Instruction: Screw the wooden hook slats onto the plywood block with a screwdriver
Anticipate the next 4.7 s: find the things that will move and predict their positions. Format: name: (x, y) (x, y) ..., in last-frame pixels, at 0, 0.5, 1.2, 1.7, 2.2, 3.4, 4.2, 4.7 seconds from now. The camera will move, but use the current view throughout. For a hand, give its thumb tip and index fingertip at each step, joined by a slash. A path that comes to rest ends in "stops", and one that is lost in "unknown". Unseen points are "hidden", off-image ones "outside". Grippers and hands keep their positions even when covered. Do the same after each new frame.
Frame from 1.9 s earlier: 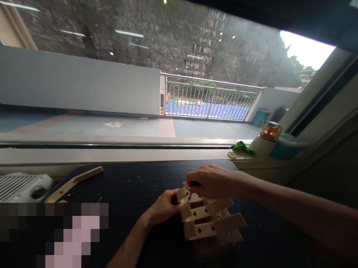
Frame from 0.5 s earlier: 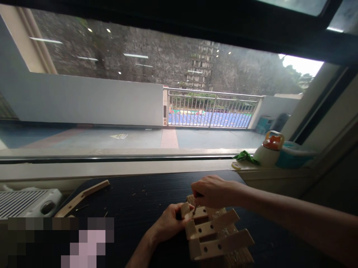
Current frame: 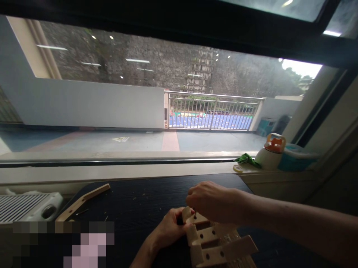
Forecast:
black-handled screwdriver: (194, 202) (191, 201) (193, 209) (195, 199) (195, 209) (197, 210) (196, 213) (197, 207)
right hand: (200, 208)/(199, 212) (194, 200)/(199, 203) (196, 209)/(197, 212) (192, 200)/(196, 200) (199, 208)/(198, 210) (198, 209)/(202, 207) (200, 210)/(199, 210) (195, 209)/(200, 204)

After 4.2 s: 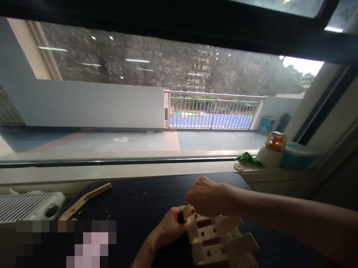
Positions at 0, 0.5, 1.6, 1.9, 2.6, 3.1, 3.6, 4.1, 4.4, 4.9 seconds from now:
black-handled screwdriver: (197, 212) (198, 205) (197, 208) (198, 207) (198, 199) (212, 199) (211, 202) (207, 208) (209, 198) (221, 190)
plywood block with attached hook slats: (220, 237) (218, 236) (219, 238) (219, 237) (218, 236) (218, 238) (220, 235) (220, 238) (220, 238) (213, 230)
left hand: (197, 223)/(195, 224) (197, 224)/(197, 224) (194, 224)/(197, 216) (194, 224)/(198, 215) (195, 223)/(198, 216) (194, 224)/(197, 213) (194, 224)/(198, 214) (194, 223)/(198, 214) (195, 224)/(198, 214) (195, 219)/(195, 207)
right hand: (200, 208)/(200, 209) (196, 208)/(200, 203) (201, 205)/(202, 206) (196, 200)/(205, 202) (195, 196)/(199, 198) (211, 195)/(213, 198) (213, 201)/(214, 205) (209, 206)/(208, 212) (206, 192)/(210, 195) (224, 191)/(219, 190)

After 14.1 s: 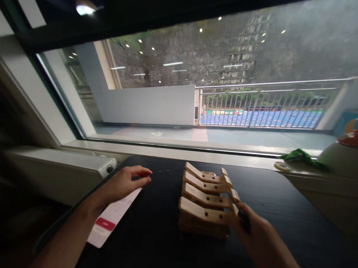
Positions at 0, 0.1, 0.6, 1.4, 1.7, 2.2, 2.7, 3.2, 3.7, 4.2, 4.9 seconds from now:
black-handled screwdriver: (239, 210) (240, 211) (242, 212) (236, 209) (236, 210) (237, 211) (237, 210) (272, 217) (241, 209) (234, 211) (234, 209)
wooden hook slat: (205, 214) (206, 213) (207, 213) (219, 216) (222, 217) (222, 218) (225, 219) (222, 215) (223, 218) stops
left hand: (151, 179)/(154, 175) (134, 169)/(136, 169) (129, 171)/(128, 168) (214, 209)/(224, 220) (224, 210)/(227, 223) (228, 213)/(238, 226) (229, 214)/(231, 224) (228, 214)/(228, 224) (231, 217)/(226, 225) (229, 215)/(224, 225) (231, 218)/(225, 227)
right hand: (232, 216)/(229, 208) (231, 217)/(229, 210) (230, 217)/(230, 209) (238, 217)/(230, 210) (238, 216)/(231, 211) (237, 215)/(229, 207) (237, 215)/(229, 206) (277, 228)/(264, 216) (250, 210)/(249, 218) (246, 210)/(246, 220) (244, 207)/(244, 216)

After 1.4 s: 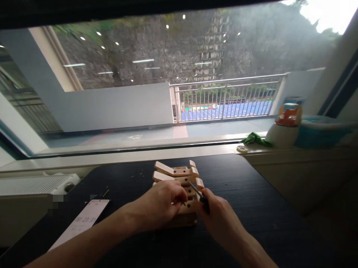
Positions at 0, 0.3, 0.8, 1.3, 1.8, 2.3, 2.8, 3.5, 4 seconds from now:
black-handled screwdriver: (201, 197) (201, 197) (202, 198) (202, 198) (221, 196) (196, 196) (191, 199) (192, 198) (188, 199)
left hand: (178, 203)/(187, 210) (187, 200)/(191, 211) (191, 203)/(200, 211) (193, 203)/(195, 212) (192, 203)/(193, 212) (194, 205)/(191, 214) (192, 204)/(189, 214) (194, 206)/(189, 216) (194, 206)/(192, 210)
right hand: (202, 203)/(197, 198) (202, 203)/(197, 199) (201, 202)/(196, 196) (201, 202)/(196, 195) (224, 204)/(216, 197) (202, 195)/(203, 203) (200, 196)/(201, 205) (199, 193)/(200, 202) (196, 197)/(195, 207)

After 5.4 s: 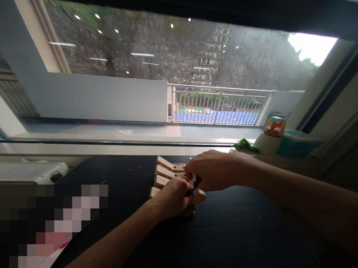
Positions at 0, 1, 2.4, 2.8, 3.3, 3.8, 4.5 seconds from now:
black-handled screwdriver: (197, 182) (190, 179) (188, 179) (189, 183) (188, 180) (190, 182) (191, 183)
left hand: (194, 197)/(193, 203) (193, 196)/(193, 201) (193, 223)/(195, 199) (193, 213)/(195, 196) (190, 210)/(194, 197) (179, 205)/(185, 197) (190, 194)/(190, 199)
right hand: (200, 187)/(191, 185) (194, 183)/(194, 187) (192, 183)/(189, 187) (195, 184)/(187, 188) (195, 182)/(190, 185) (197, 181)/(190, 185) (197, 186)/(194, 188)

